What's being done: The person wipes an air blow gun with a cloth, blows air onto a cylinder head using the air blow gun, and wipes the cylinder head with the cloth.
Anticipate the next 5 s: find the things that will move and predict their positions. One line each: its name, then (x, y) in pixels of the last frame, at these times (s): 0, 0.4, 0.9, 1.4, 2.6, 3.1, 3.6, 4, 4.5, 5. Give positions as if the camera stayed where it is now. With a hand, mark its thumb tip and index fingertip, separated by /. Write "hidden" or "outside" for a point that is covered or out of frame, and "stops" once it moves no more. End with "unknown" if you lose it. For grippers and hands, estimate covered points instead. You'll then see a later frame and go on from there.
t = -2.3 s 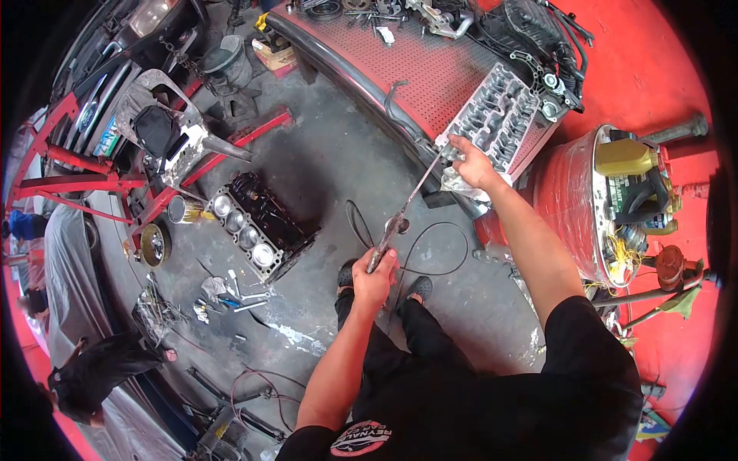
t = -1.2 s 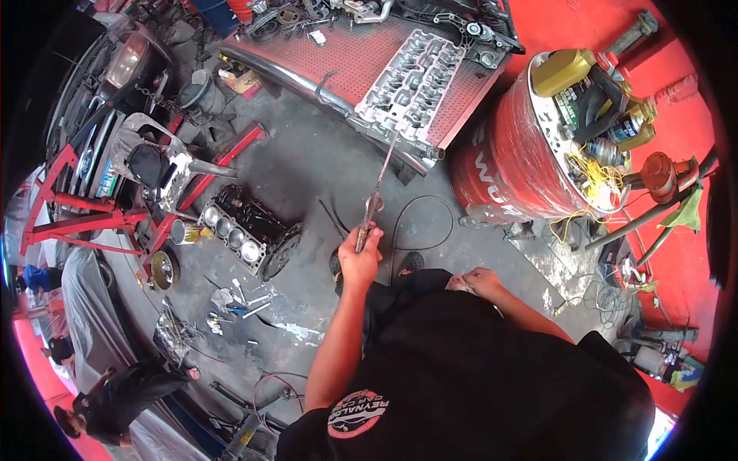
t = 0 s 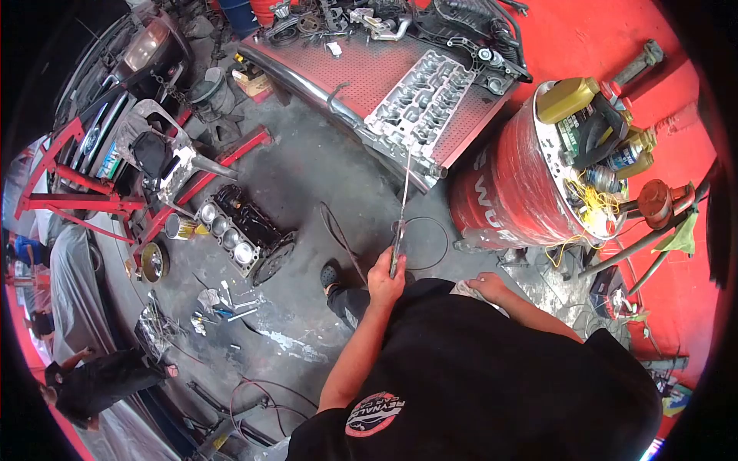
long-nozzle air blow gun: (399, 230) (394, 227) (373, 217) (373, 217) (330, 118) (357, 103) (381, 76) (372, 72) (358, 51) (428, 57)
white cloth: (466, 289) (466, 286) (424, 177) (426, 178) (418, 270) (456, 261) (473, 272) (433, 274) (457, 177) (439, 136)
left hand: (404, 258)/(396, 247) (396, 255)/(389, 248) (376, 241)/(379, 246) (374, 240)/(377, 244) (321, 131)/(312, 133) (354, 115)/(348, 122) (374, 82)/(361, 86) (362, 73)/(353, 71) (332, 49)/(327, 53) (413, 61)/(405, 60)
right hand: (466, 283)/(475, 285) (466, 276)/(475, 278) (415, 161)/(417, 137) (414, 160)/(416, 133) (424, 258)/(428, 269) (457, 257)/(460, 260) (477, 267)/(479, 271) (436, 264)/(438, 276) (456, 183)/(469, 178) (436, 145)/(440, 132)

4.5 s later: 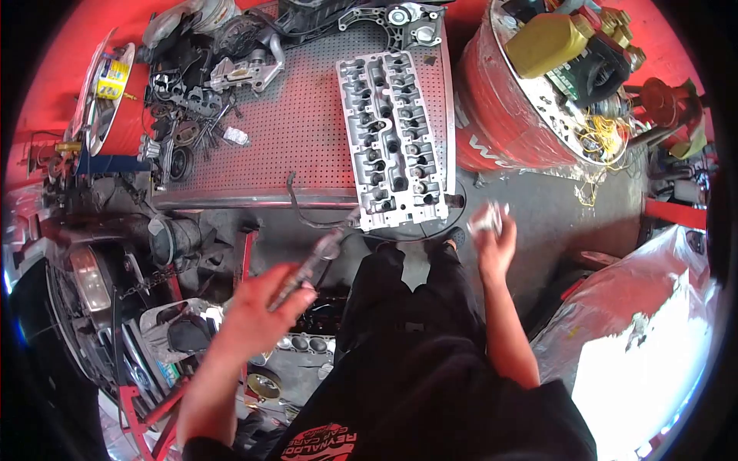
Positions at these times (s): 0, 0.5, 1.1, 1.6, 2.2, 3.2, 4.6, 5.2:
long-nozzle air blow gun: (324, 248) (390, 149) (385, 175) (411, 88) (393, 66) (320, 88) (202, 175) (232, 133)
white cloth: (485, 219) (440, 184) (422, 126) (478, 187) (503, 199) (421, 130) (363, 75) (364, 83)
left hand: (311, 297)/(303, 289) (383, 181)/(370, 182) (402, 200)/(396, 209) (422, 114)/(411, 121) (401, 80)/(391, 91) (313, 113)/(305, 111) (203, 194)/(205, 195) (225, 155)/(228, 154)
right hand: (489, 229)/(496, 213) (445, 199)/(437, 179) (428, 141)/(418, 135) (481, 187)/(480, 182) (511, 184)/(506, 176) (428, 158)/(412, 135) (377, 39)/(369, 49) (348, 56)/(354, 66)

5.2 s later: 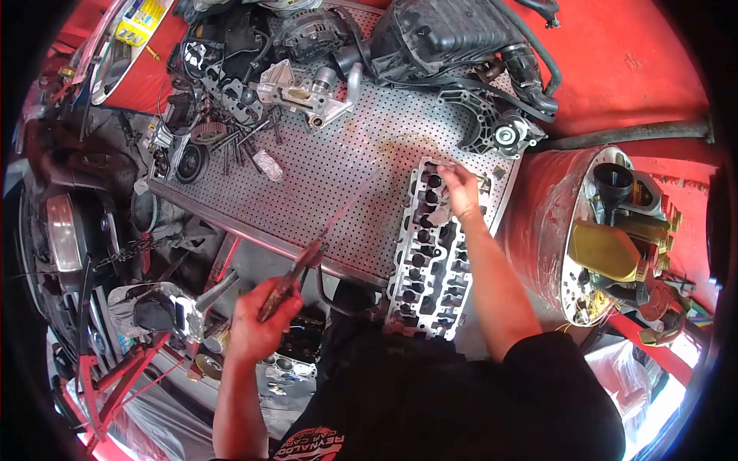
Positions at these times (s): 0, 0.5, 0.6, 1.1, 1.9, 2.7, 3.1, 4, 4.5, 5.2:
long-nozzle air blow gun: (304, 260) (370, 194) (381, 184) (382, 236) (281, 279) (253, 342) (325, 416) (323, 275) (401, 267) (447, 202)
white cloth: (443, 205) (429, 270) (432, 296) (433, 321) (431, 150) (405, 272) (394, 361) (433, 166) (392, 337) (436, 192)
left hand: (298, 299)/(296, 285) (362, 217)/(349, 219) (364, 210)/(354, 214) (369, 276)/(363, 261) (289, 324)/(285, 310) (264, 371)/(260, 355) (321, 433)/(318, 420) (321, 326)/(309, 300) (377, 311)/(367, 283) (434, 227)/(423, 204)
right hand: (442, 165)/(440, 173) (449, 269)/(446, 275) (445, 297)/(442, 301) (443, 327)/(443, 317) (442, 162)/(443, 148) (415, 301)/(407, 287) (395, 374)/(399, 366) (436, 190)/(436, 180) (399, 354)/(397, 338) (438, 194)/(464, 186)

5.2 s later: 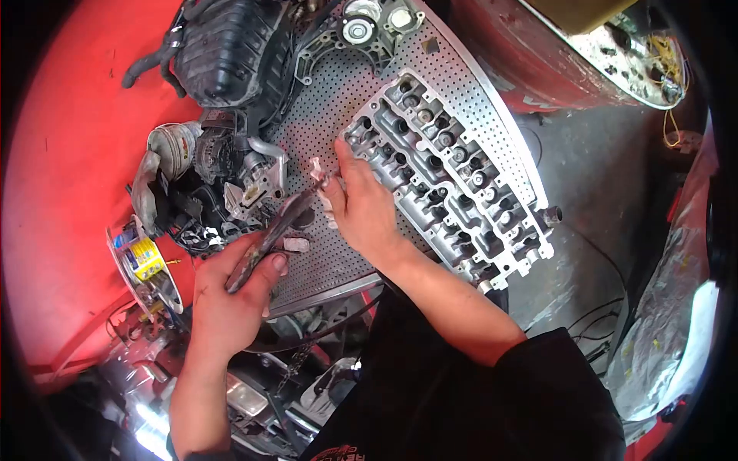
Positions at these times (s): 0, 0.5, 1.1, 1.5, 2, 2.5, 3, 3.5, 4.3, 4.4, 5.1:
long-nozzle air blow gun: (291, 213) (296, 206) (285, 164) (293, 169) (285, 164) (276, 171) (272, 178) (269, 184) (347, 279) (350, 277) (351, 255)
white cloth: (322, 184) (337, 176) (333, 177) (336, 190) (428, 261) (413, 247) (415, 249) (416, 254) (359, 246) (361, 244) (372, 248)
left hand: (282, 259)/(274, 243) (279, 255)/(277, 242) (267, 194)/(268, 212) (286, 201)/(283, 215) (278, 199)/(278, 212) (275, 201)/(270, 214) (273, 206)/(267, 216) (273, 216)/(269, 223) (341, 333)/(335, 315) (342, 330)/(336, 312) (338, 307)/(330, 317)
right hand: (326, 183)/(344, 140) (341, 175)/(348, 155) (337, 157)/(345, 140) (344, 188)/(360, 158) (443, 252)/(423, 212) (424, 231)/(404, 193) (419, 241)/(409, 199) (423, 251)/(414, 207) (369, 249)/(364, 213) (371, 248)/(366, 213) (372, 236)/(381, 191)

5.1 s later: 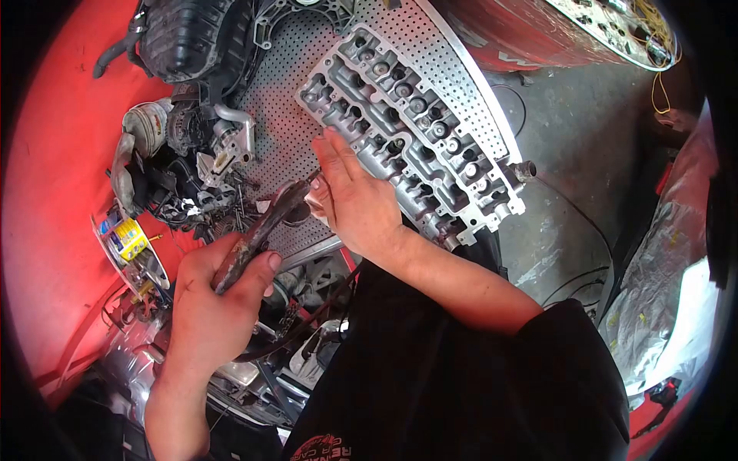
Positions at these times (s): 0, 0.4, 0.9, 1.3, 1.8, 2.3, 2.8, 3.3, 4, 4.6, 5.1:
long-nozzle air blow gun: (283, 204) (275, 200) (278, 205) (326, 278) (355, 276) (356, 276) (358, 270) (337, 295) (374, 330) (395, 323) (404, 319)
white cloth: (316, 199) (413, 239) (405, 241) (405, 243) (370, 241) (371, 235) (393, 265) (423, 262) (383, 279) (396, 270) (403, 269)
left hand: (270, 256)/(265, 268) (270, 251)/(263, 252) (271, 253)/(263, 251) (315, 328)/(309, 308) (343, 334)/(332, 315) (347, 334)/(336, 319) (346, 326)/(332, 325) (330, 319)/(309, 292) (358, 360)/(349, 349) (376, 364)/(362, 345) (384, 362)/(373, 354)
right hand: (315, 187)/(323, 141) (418, 240)/(420, 190) (405, 241)/(408, 199) (409, 248)/(423, 200) (377, 241)/(382, 197) (380, 232)/(382, 193) (396, 264)/(407, 211) (432, 263)/(437, 230) (394, 276)/(412, 253) (406, 269)/(417, 250) (413, 266)/(424, 249)

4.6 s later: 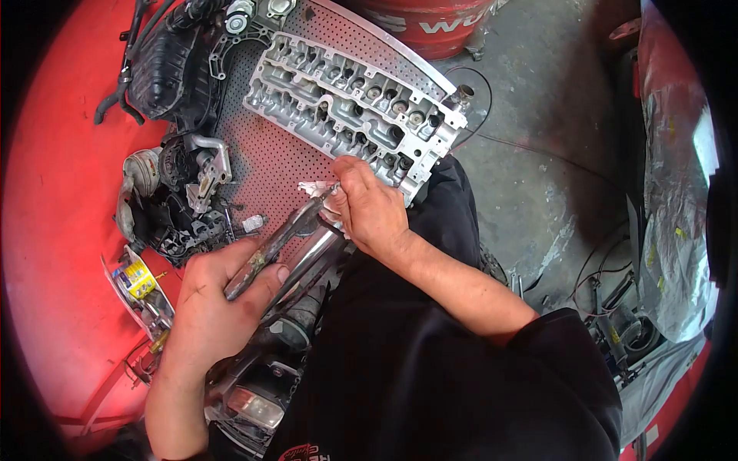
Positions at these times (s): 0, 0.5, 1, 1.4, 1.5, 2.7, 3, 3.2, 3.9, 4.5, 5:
long-nozzle air blow gun: (299, 220) (299, 205) (335, 240) (357, 247) (360, 246) (367, 261) (389, 257) (378, 254) (339, 247) (352, 245) (378, 220)
white cloth: (323, 196) (325, 189) (347, 200) (363, 212) (363, 212) (409, 244) (411, 229) (414, 233) (365, 40) (361, 155) (400, 184)
left hand: (281, 275)/(270, 257) (279, 258)/(268, 252) (309, 305)/(301, 282) (332, 309)/(325, 291) (335, 308)/(328, 292) (351, 301)/(325, 319) (368, 309)/(346, 311) (365, 304)/(345, 295) (326, 306)/(320, 302) (339, 318)/(316, 305) (363, 299)/(351, 261)
right hand: (334, 195)/(338, 169) (338, 187)/(342, 164) (364, 200)/(368, 181) (384, 213)/(385, 201) (380, 214)/(386, 199) (418, 235)/(426, 195) (418, 227)/(410, 190) (417, 228)/(409, 188) (363, 47)/(366, 39) (371, 152)/(364, 146) (402, 176)/(406, 162)

